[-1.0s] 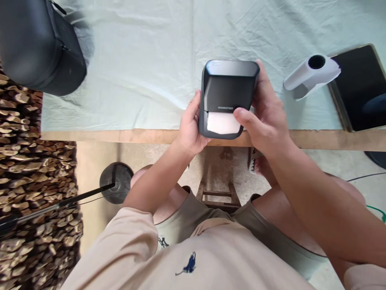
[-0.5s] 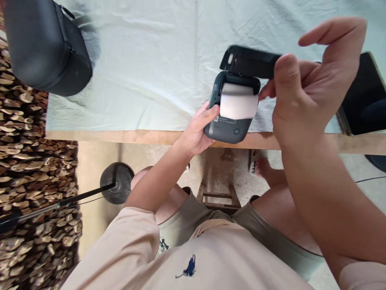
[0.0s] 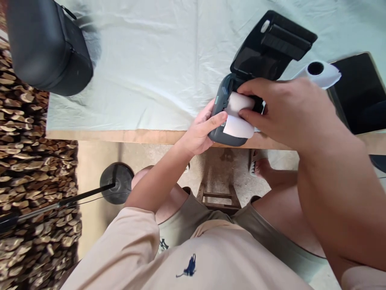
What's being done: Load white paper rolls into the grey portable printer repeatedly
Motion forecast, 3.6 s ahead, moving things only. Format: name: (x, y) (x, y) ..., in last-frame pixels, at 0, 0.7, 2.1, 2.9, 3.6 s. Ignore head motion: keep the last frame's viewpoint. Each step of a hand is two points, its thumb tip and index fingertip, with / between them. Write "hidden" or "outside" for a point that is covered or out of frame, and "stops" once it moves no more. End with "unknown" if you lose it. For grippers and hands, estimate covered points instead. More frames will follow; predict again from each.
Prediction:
grey portable printer: (234, 113) (220, 102) (225, 101) (227, 108) (230, 108)
white paper roll: (240, 108) (277, 91) (268, 92) stops
white paper roll: (310, 74) (310, 74) (326, 64) (236, 92) (229, 108)
left hand: (227, 108)/(232, 104) (197, 96)/(224, 96) (208, 98)/(227, 100) (215, 102)/(224, 104) (226, 121)/(225, 103)
right hand: (240, 111)/(240, 94) (257, 100)/(268, 88) (311, 76)/(340, 52) (243, 93)/(237, 89) (277, 66)/(293, 11)

